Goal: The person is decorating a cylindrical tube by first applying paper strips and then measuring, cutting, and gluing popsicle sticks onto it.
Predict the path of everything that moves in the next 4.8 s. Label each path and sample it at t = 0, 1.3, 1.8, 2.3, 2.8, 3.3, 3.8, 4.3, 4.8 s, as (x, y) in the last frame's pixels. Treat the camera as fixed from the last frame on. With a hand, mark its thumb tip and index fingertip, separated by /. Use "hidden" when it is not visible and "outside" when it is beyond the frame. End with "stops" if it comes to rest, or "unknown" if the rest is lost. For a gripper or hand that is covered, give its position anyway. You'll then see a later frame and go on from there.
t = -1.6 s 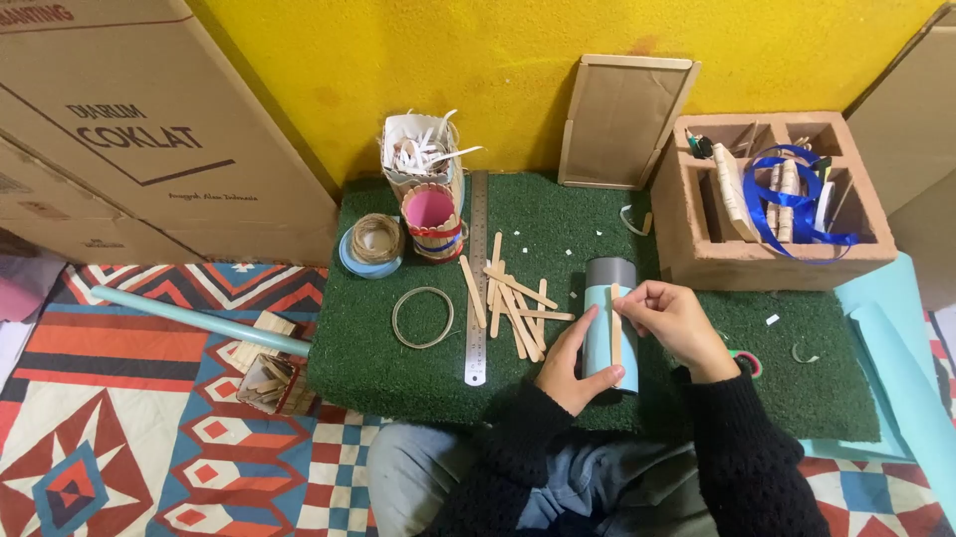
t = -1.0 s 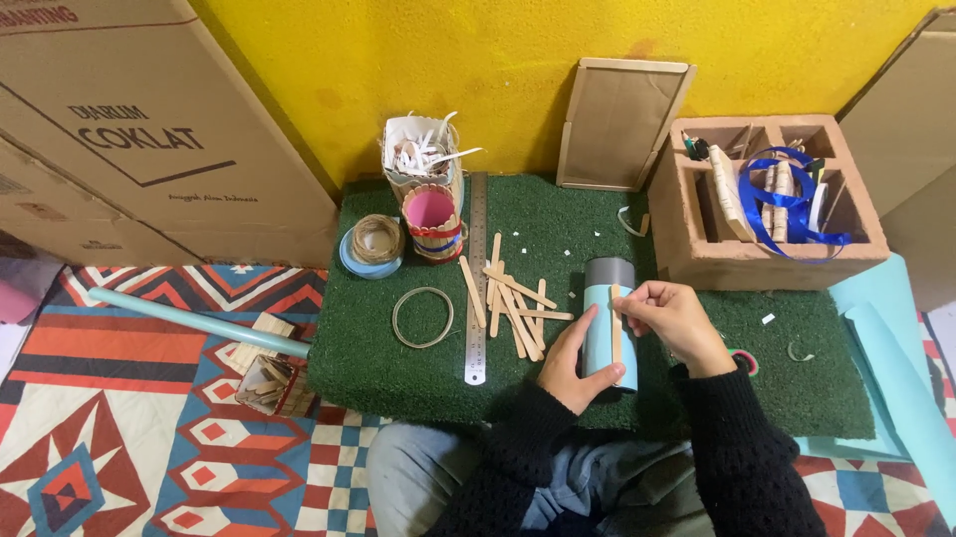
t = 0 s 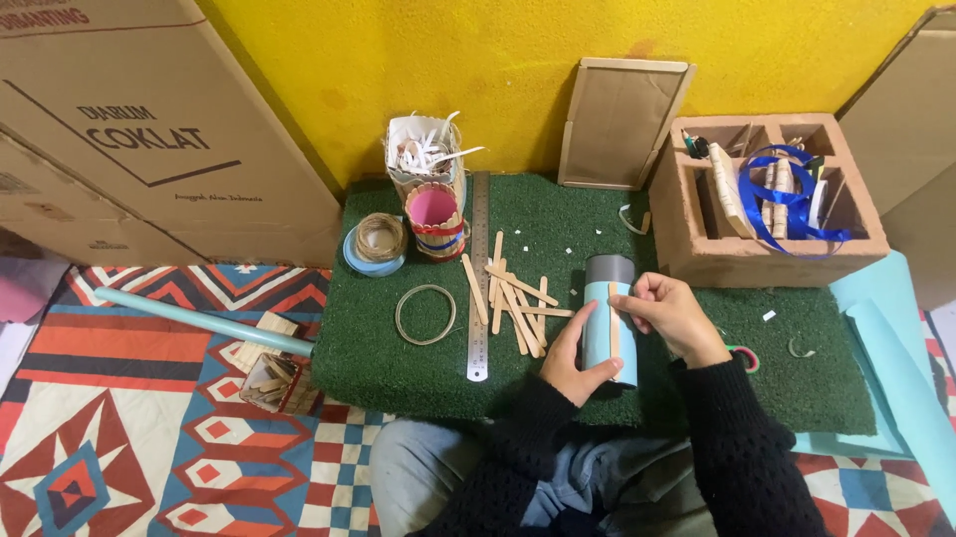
gray tube wrapped in light blue paper: (609, 322) (606, 326) (611, 294) (609, 305) (624, 293) stops
left hand: (622, 359)/(594, 300) (615, 356)/(585, 307) (613, 345)/(582, 277) (613, 358)/(588, 290) (487, 393)/(473, 361) (480, 325)/(480, 313) (484, 316)/(481, 317) (470, 296)/(471, 291) (455, 305)/(452, 285)
right hand: (618, 300)/(639, 306) (609, 307)/(631, 307) (605, 331)/(635, 273) (594, 358)/(612, 294) (613, 343)/(629, 281) (606, 350)/(623, 284) (656, 352)/(668, 330) (512, 333)/(525, 308) (542, 343)/(538, 319)

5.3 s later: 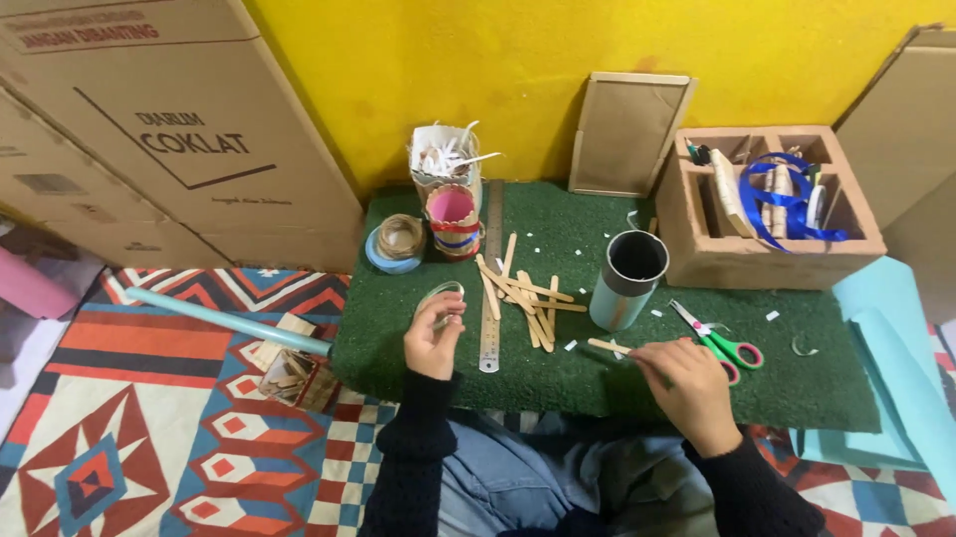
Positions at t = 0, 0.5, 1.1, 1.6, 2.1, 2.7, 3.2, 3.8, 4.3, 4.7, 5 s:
thin roll of double-sided tape: (441, 304) (444, 304) (453, 343) (564, 463) (554, 441) (570, 431) (567, 416) (571, 414) (571, 441) (547, 435) (550, 442)
green-handled scissors: (713, 340) (713, 340) (713, 340) (713, 340) (714, 340) (696, 421) (622, 448) (660, 422) (658, 439) (639, 465) (615, 469)
left hand: (460, 327)/(464, 309) (430, 318)/(430, 303) (418, 401)/(425, 388) (543, 455)/(539, 420) (541, 440)/(544, 423) (563, 423)/(568, 420) (575, 432)/(557, 379) (583, 440)/(572, 410) (582, 448)/(582, 437) (567, 435)/(562, 432) (574, 443)/(570, 439)
right hand: (642, 363)/(637, 353) (614, 363)/(615, 357) (482, 347)/(469, 335) (567, 435)/(550, 415) (725, 370)/(742, 357) (678, 461)/(673, 395) (624, 501)/(625, 443) (608, 448)/(627, 418) (606, 439)/(631, 421) (619, 510)/(623, 445) (598, 525)/(608, 479)

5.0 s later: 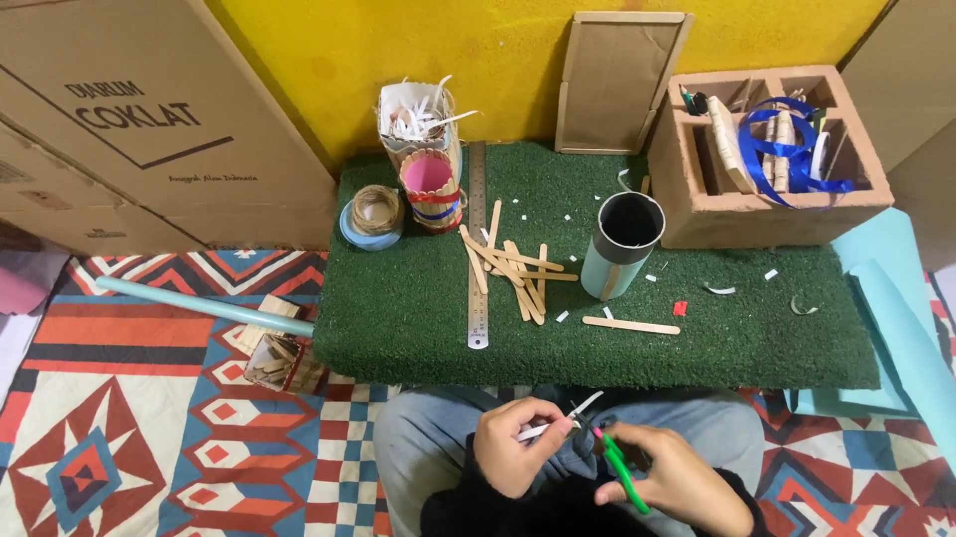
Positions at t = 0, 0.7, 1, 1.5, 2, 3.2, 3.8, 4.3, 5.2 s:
wooden popsicle stick: (630, 325) (630, 325) (630, 325) (630, 325) (630, 325) (630, 325) (632, 327) (609, 388) (602, 380)
thin roll of double-sided tape: (541, 430) (476, 389) (413, 297) stops
green-handled scissors: (609, 450) (641, 427) (637, 417) (626, 407) (617, 414) (739, 304) stops
short white strip of tape: (586, 404) (615, 371) (612, 365) (598, 358) (581, 379) (619, 402) (654, 298) (604, 348) (601, 384)
left hand: (565, 429)/(561, 424) (485, 415)/(489, 395) (429, 313)/(434, 299) (433, 315)/(424, 284) (579, 392)/(573, 390) (612, 405)/(612, 401) (561, 372)/(539, 328) (590, 402)/(601, 396) (583, 407)/(593, 404)
right hand: (593, 508)/(602, 458) (617, 461)/(633, 418) (616, 454)/(632, 420) (613, 439)/(630, 410) (647, 438)/(631, 403) (632, 412)/(631, 402) (653, 341)/(658, 294) (631, 393)/(620, 351) (615, 393)/(620, 389)

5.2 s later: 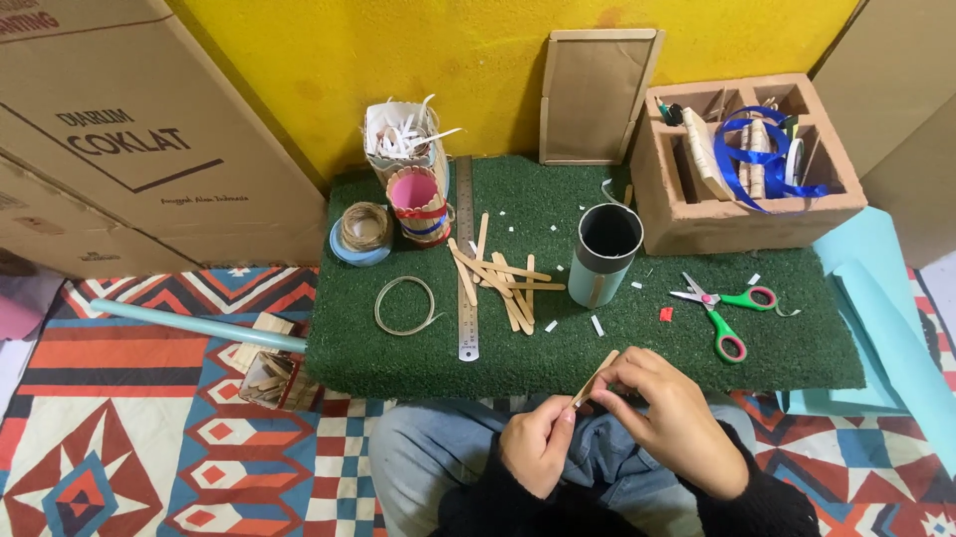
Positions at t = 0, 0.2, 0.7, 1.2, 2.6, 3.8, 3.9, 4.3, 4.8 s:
wooden popsicle stick: (589, 386) (589, 386) (589, 388) (587, 385) (565, 346) (572, 331) stops
short white strip of tape: (586, 391) (586, 391) (584, 392) (582, 391) (567, 344) (575, 330) stops
left hand: (569, 414)/(580, 411) (570, 415)/(582, 410) (573, 414)/(579, 413) (572, 410)/(577, 422) (559, 349)/(564, 353) stops
right hand: (599, 399)/(604, 395) (597, 401)/(600, 399) (596, 401)/(599, 397) (590, 395)/(595, 392) (583, 343)/(580, 340) (572, 339)/(577, 331) stops

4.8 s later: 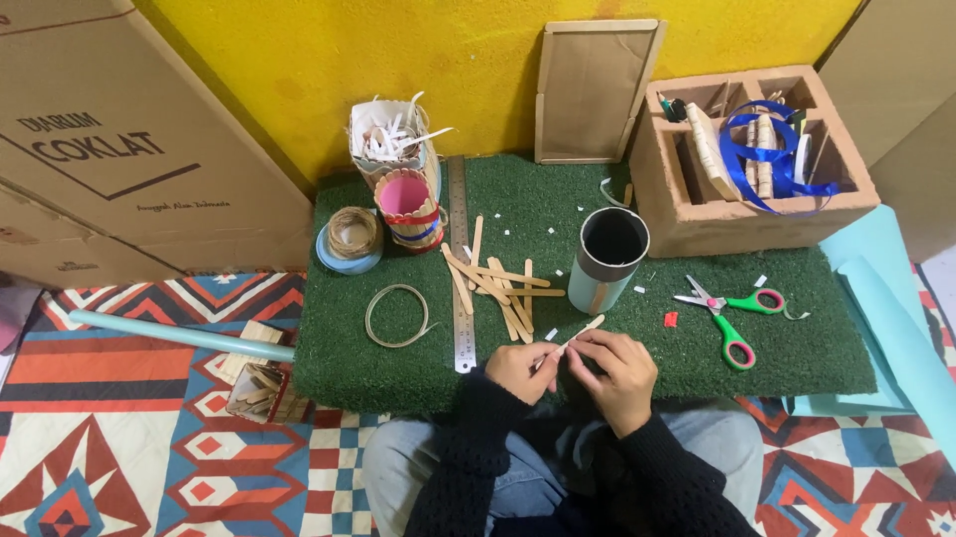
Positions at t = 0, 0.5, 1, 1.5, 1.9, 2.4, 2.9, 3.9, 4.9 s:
right hand: (573, 345)/(572, 345) (571, 345)/(572, 341) (573, 343)/(575, 343) (570, 347)/(571, 349) (573, 343)/(574, 348) (583, 353)/(584, 353) (575, 355)/(570, 353) (573, 355)/(575, 351) (582, 355)/(599, 350)

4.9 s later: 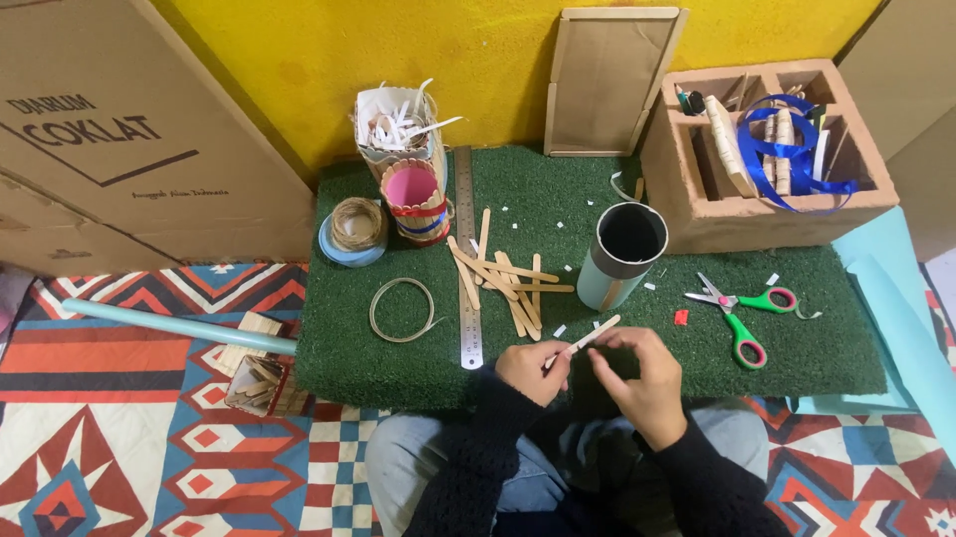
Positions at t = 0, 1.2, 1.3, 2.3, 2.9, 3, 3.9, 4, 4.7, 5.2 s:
gray tube wrapped in light blue paper: (620, 258) (620, 258) (620, 258) (620, 258) (619, 256) (613, 252) (579, 281) stops
wooden popsicle stick: (611, 294) (611, 294) (611, 294) (611, 294) (614, 288) (610, 287) (583, 306) stops
wooden popsicle stick: (583, 340) (598, 362) (603, 375) (631, 388) (698, 313) (686, 304) (599, 304) stops
short white strip of tape: (590, 345) (666, 303) (690, 311) (662, 319) (662, 319) (662, 319) hidden hidden hidden hidden
left hand: (565, 359)/(570, 355) (574, 372)/(569, 366) (578, 377)/(573, 372) (602, 371)/(594, 363) (622, 311)/(597, 222) (617, 303)/(607, 243) (593, 308)/(572, 244) stops
right hand: (592, 352)/(610, 348) (677, 323)/(676, 304) (688, 318)/(691, 304) (650, 381)/(643, 405) (693, 341)/(688, 320) (683, 335)/(680, 315) (617, 329)/(646, 331) (615, 329)/(647, 332) (608, 332)/(647, 332) (605, 335)/(632, 333)

